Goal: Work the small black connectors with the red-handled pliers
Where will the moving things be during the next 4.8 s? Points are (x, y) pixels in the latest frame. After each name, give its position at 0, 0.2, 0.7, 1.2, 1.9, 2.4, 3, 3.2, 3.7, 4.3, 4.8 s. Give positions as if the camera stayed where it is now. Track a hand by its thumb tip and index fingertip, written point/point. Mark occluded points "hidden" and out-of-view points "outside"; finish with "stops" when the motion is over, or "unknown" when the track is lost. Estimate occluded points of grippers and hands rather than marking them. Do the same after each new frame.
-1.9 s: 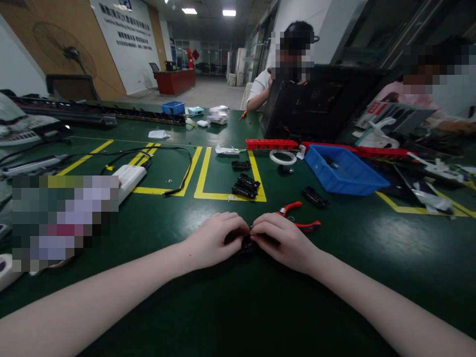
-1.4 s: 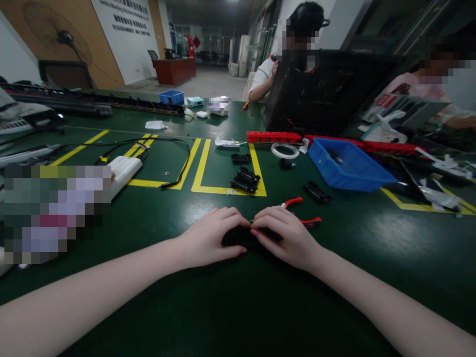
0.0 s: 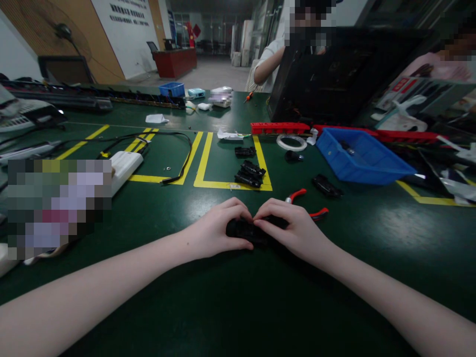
small black connector: (246, 231) (244, 230) (246, 231) (246, 241) (245, 236) (245, 234) (245, 233) (245, 233) (245, 233) (251, 235) (251, 237)
left hand: (253, 247)/(254, 224) (251, 246)/(253, 226) (253, 250)/(253, 227) (257, 265)/(253, 235) (256, 254)/(251, 231) (256, 252)/(250, 230) (255, 252)/(249, 230) (256, 251)/(251, 230) (257, 249)/(252, 231) (252, 245)/(264, 226) (254, 247)/(263, 235)
right hand: (257, 221)/(255, 225) (255, 223)/(255, 229) (256, 226)/(254, 230) (258, 235)/(255, 238) (256, 230)/(254, 234) (253, 231)/(253, 235) (254, 231)/(253, 234) (256, 232)/(255, 235) (255, 231)/(254, 234) (254, 230)/(255, 235) (256, 234)/(258, 234)

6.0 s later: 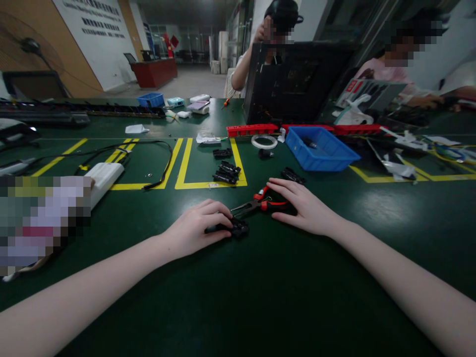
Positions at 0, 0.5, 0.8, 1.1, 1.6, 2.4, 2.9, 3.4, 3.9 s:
small black connector: (231, 228) (231, 225) (227, 219) (226, 217) stops
red-handled pliers: (262, 203) (268, 200) (270, 199) (274, 199) (273, 214) (273, 214) (271, 216) (265, 219) (265, 219)
left hand: (228, 232)/(235, 227) (225, 229)/(237, 215) (224, 225)/(232, 210) (226, 223)/(232, 211) (226, 225)/(231, 209) (226, 226)/(232, 208) (225, 224)/(232, 209) (225, 222)/(232, 208) (226, 224)/(233, 202)
right hand: (274, 213)/(267, 185) (274, 213)/(278, 191) (278, 209)/(279, 186) (279, 210)/(284, 190) (279, 221)/(278, 199) (279, 222)/(277, 200) (279, 223)/(277, 200) (273, 231)/(276, 206) (273, 233)/(277, 206)

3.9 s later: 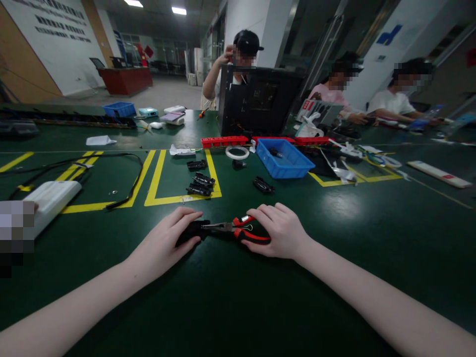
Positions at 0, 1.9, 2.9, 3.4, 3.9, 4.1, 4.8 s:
left hand: (198, 238)/(205, 214) (190, 225)/(194, 226) (184, 213)/(187, 214) (179, 208)/(190, 198) (190, 221)/(193, 220) (190, 225)/(194, 223) (190, 228)/(191, 229)

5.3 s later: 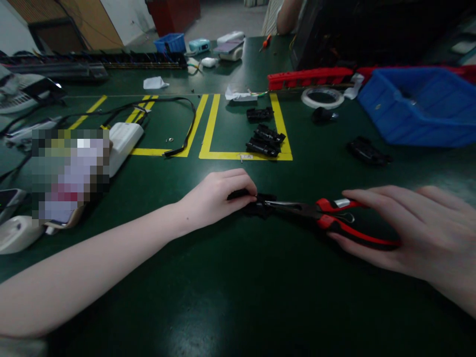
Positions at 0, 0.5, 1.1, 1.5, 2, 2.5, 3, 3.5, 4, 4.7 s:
small black connector: (256, 205) (255, 203) (252, 202) (250, 205) (246, 196) (248, 200) stops
red-handled pliers: (324, 213) (324, 212) (322, 192) (326, 188) stops
left hand: (252, 197)/(254, 197) (250, 199)/(254, 198) (248, 200)/(251, 201) (249, 201)/(252, 201) (249, 198)/(252, 196) (246, 196)/(249, 194) stops
right hand: (333, 227)/(347, 194) (333, 224)/(349, 192) (332, 207)/(339, 176) (286, 210)/(260, 202) (258, 194)/(252, 196) stops

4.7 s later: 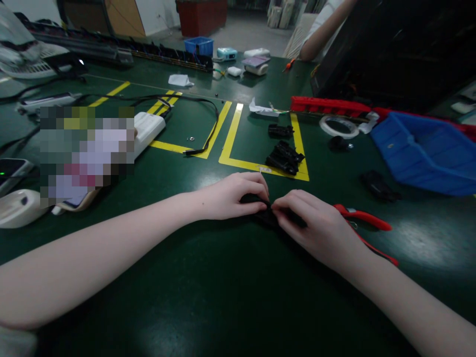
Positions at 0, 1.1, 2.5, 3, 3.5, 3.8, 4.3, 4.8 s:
red-handled pliers: (340, 215) (335, 211) (338, 218) (336, 235) stops
left hand: (265, 207)/(268, 209) (262, 204)/(280, 206) (270, 234)/(283, 214) (271, 227)/(281, 211) (271, 235)/(283, 213) (269, 231)/(284, 214) (271, 229)/(286, 213) (273, 228)/(284, 212)
right hand: (279, 212)/(274, 214) (337, 225)/(330, 202) (351, 235)/(364, 210) (353, 251)/(366, 222) (349, 251)/(359, 229) (352, 251)/(363, 230) (348, 254)/(353, 228) (351, 249)/(358, 223)

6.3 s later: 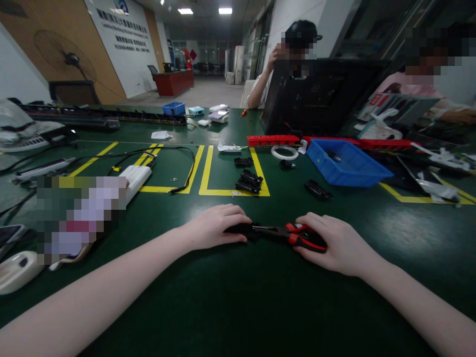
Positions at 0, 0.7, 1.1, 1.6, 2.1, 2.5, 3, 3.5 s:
red-handled pliers: (292, 234) (294, 234) (296, 234) (301, 236) (300, 237) (298, 236) (299, 237) (301, 240)
left hand: (244, 239)/(253, 224) (247, 235)/(256, 220) (251, 234)/(259, 226) (246, 227)/(255, 230) (247, 227)/(250, 231) (249, 238)/(254, 229) (244, 241)/(253, 227) (243, 241)/(252, 226)
right hand: (298, 245)/(295, 226) (299, 246)/(294, 224) (306, 252)/(296, 218) (311, 256)/(298, 218) stops

